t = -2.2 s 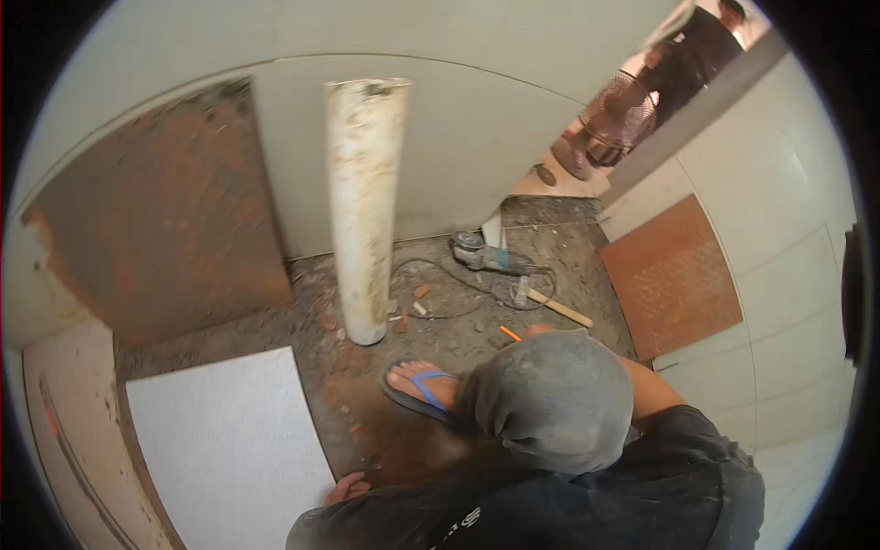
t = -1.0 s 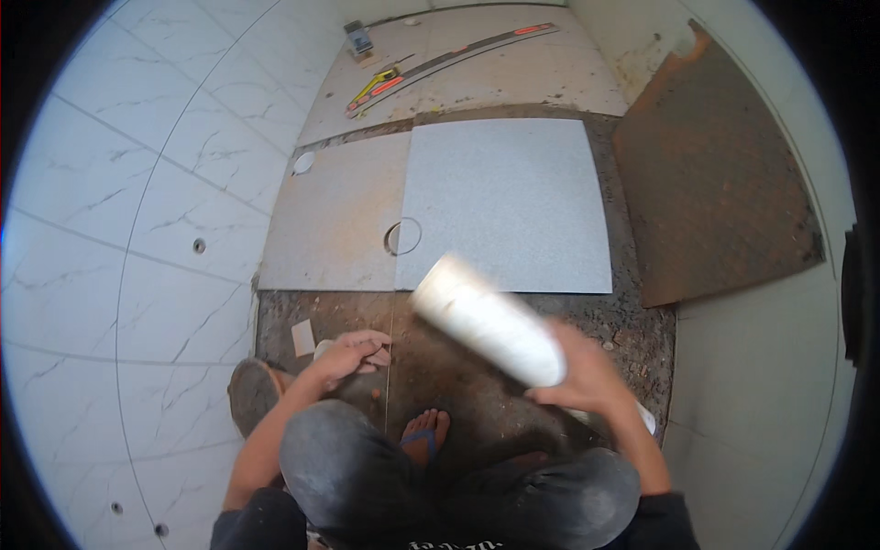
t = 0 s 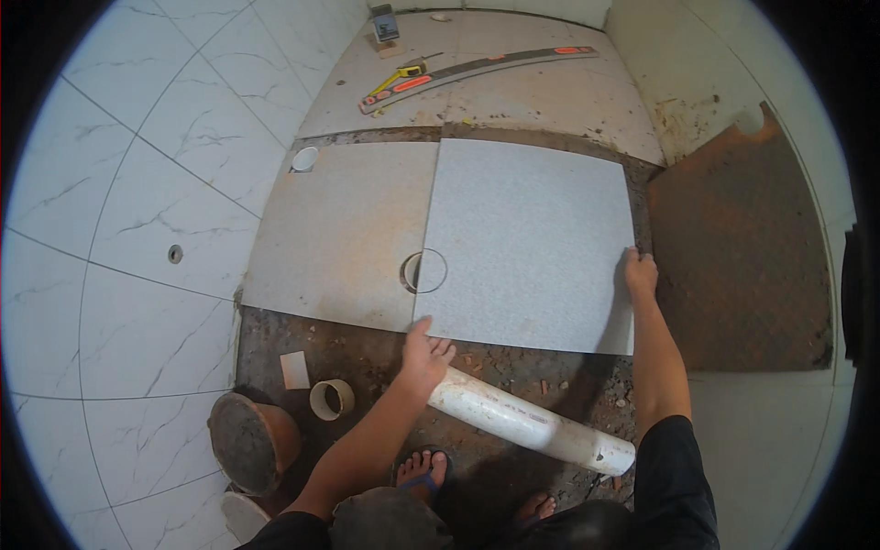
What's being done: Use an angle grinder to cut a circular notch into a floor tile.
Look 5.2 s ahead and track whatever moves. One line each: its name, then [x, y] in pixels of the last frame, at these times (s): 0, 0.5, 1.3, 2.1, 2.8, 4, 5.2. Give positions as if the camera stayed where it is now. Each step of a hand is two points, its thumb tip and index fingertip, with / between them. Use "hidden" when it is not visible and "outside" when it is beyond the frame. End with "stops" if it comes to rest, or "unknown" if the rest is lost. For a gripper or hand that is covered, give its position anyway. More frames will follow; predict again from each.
light grey floor tile with semicircle mark: [529, 243] [522, 231] [361, 194] [516, 389] [522, 372] [536, 375] [536, 375]
teal angle grinder: [611, 544] [611, 544] [611, 544] [611, 544] [611, 544] outside [450, 450]
left hand: [426, 313]/[433, 324] [438, 278]/[432, 272] unknown
right hand: [632, 247]/[641, 258] [632, 224]/[646, 239] [685, 298]/[669, 269] [606, 466]/[597, 468] [595, 451]/[591, 454] outside [443, 492]/[449, 460]

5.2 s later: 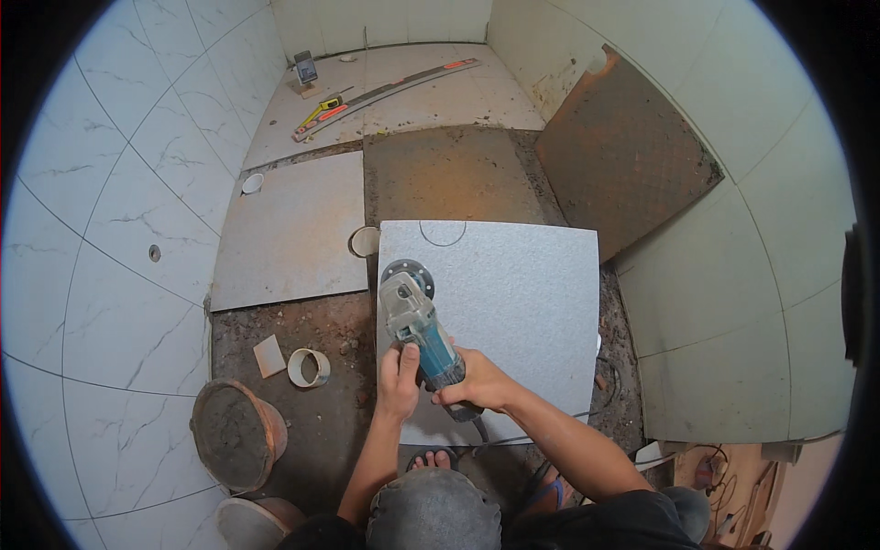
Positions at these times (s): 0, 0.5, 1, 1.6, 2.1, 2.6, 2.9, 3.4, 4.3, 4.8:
teal angle grinder: [426, 337] [420, 339] [490, 237] [464, 250] stops
left hand: [405, 343]/[433, 331] [394, 338]/[427, 330] [503, 239]/[492, 235] [466, 248]/[475, 252] [461, 245]/[471, 249] [462, 245]/[472, 250] [459, 241]/[469, 250] [459, 241]/[470, 248] [464, 242]/[475, 251] [469, 241]/[478, 247]
right hand: [435, 400]/[431, 375] [427, 400]/[434, 363] [492, 264]/[500, 244] [468, 273]/[486, 256] [464, 272]/[486, 254] [467, 270]/[486, 255] [463, 269]/[483, 255] [462, 268]/[482, 258] [469, 272]/[487, 256] [476, 271]/[487, 249]

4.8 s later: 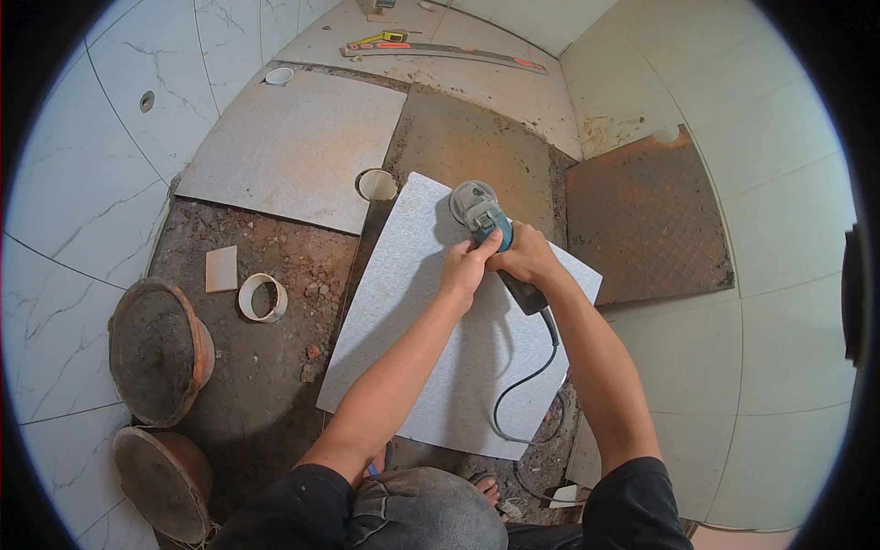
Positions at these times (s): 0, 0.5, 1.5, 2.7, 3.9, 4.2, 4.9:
teal angle grinder: [492, 234] [495, 230] [501, 223] [504, 218] [443, 226] stops
left hand: [498, 231]/[496, 240] [502, 231]/[500, 240] [515, 226]/[515, 233] [520, 224]/[519, 230] [451, 243]/[440, 232] stops
right hand: [488, 263]/[503, 245] [498, 263]/[513, 238] [520, 260]/[524, 228] [531, 252]/[528, 217] [403, 257]/[426, 240] [409, 254]/[428, 240] [413, 257]/[431, 243]

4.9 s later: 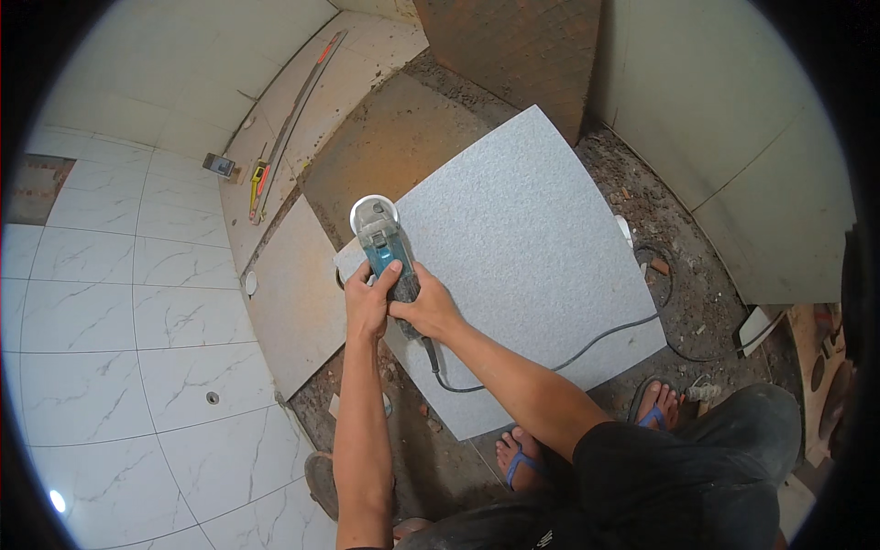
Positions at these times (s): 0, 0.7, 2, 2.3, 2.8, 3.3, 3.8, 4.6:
teal angle grinder: [386, 254] [388, 255] [382, 261] [380, 260] [379, 263] [377, 264] [375, 267] [362, 267]
right hand: [390, 307]/[400, 273] [394, 310]/[404, 276] [381, 316]/[397, 282] [377, 317]/[394, 283] [376, 318]/[392, 283] [371, 318]/[386, 287] [365, 320]/[386, 288] [346, 322]/[373, 291]

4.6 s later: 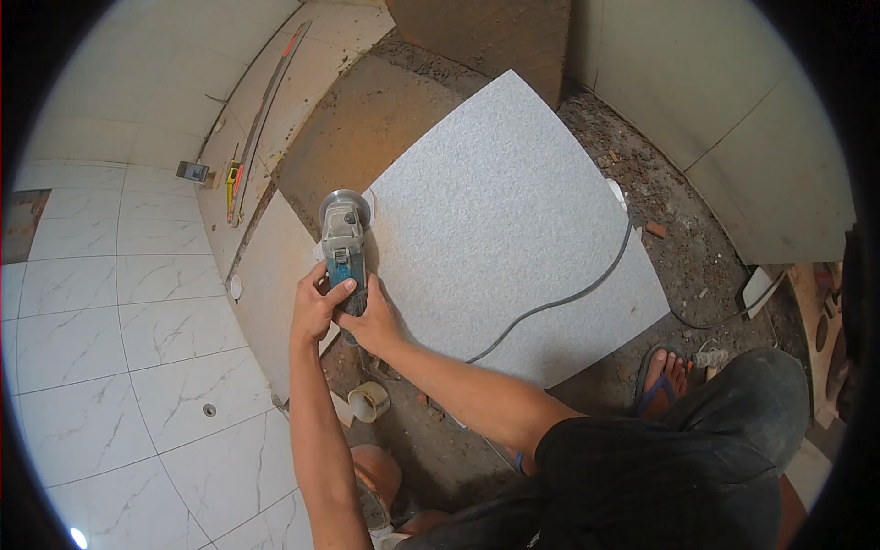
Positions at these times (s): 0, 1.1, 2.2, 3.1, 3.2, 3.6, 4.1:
right hand: [335, 315]/[360, 280] [333, 307]/[367, 270] [324, 305]/[361, 271] stops

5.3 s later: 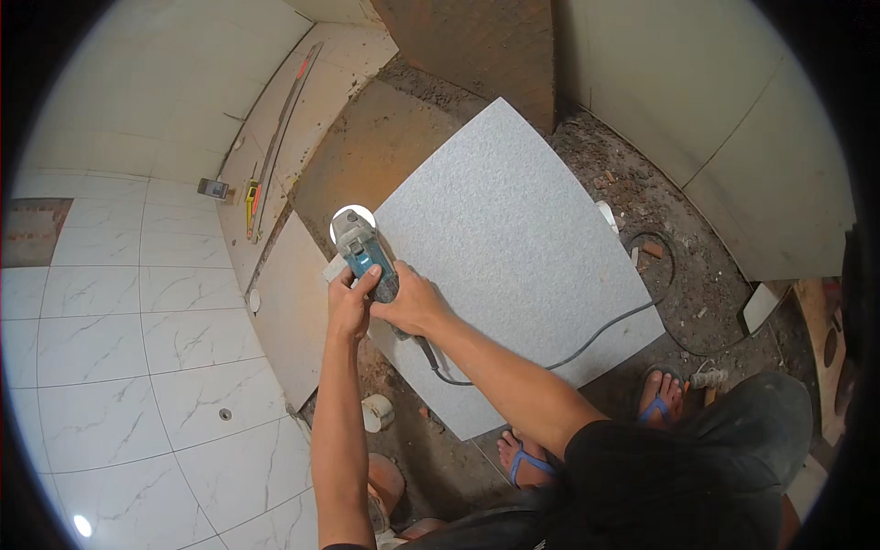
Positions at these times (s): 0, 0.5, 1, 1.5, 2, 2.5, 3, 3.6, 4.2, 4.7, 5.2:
teal angle grinder: [364, 256] [365, 255] [366, 256] [366, 262] [364, 265] [361, 271] [349, 268] [385, 224] [380, 227] [374, 228] [369, 231]
left hand: [376, 267]/[376, 262] [376, 265]/[379, 262] [377, 267]/[378, 265] [379, 274]/[377, 270] [379, 281]/[374, 274] [373, 290]/[367, 280] [356, 278]/[362, 267] [384, 227]/[396, 212] [377, 230]/[389, 213] [365, 228]/[382, 212] [361, 230]/[380, 214]
right hand: [376, 306]/[396, 279] [379, 306]/[399, 279] [379, 310]/[400, 285] [376, 315]/[397, 292] [366, 316]/[388, 297] [348, 317]/[372, 298] [377, 313]/[383, 280] [413, 250]/[414, 206] [411, 248]/[409, 204] [397, 250]/[404, 211] [390, 253]/[397, 218]

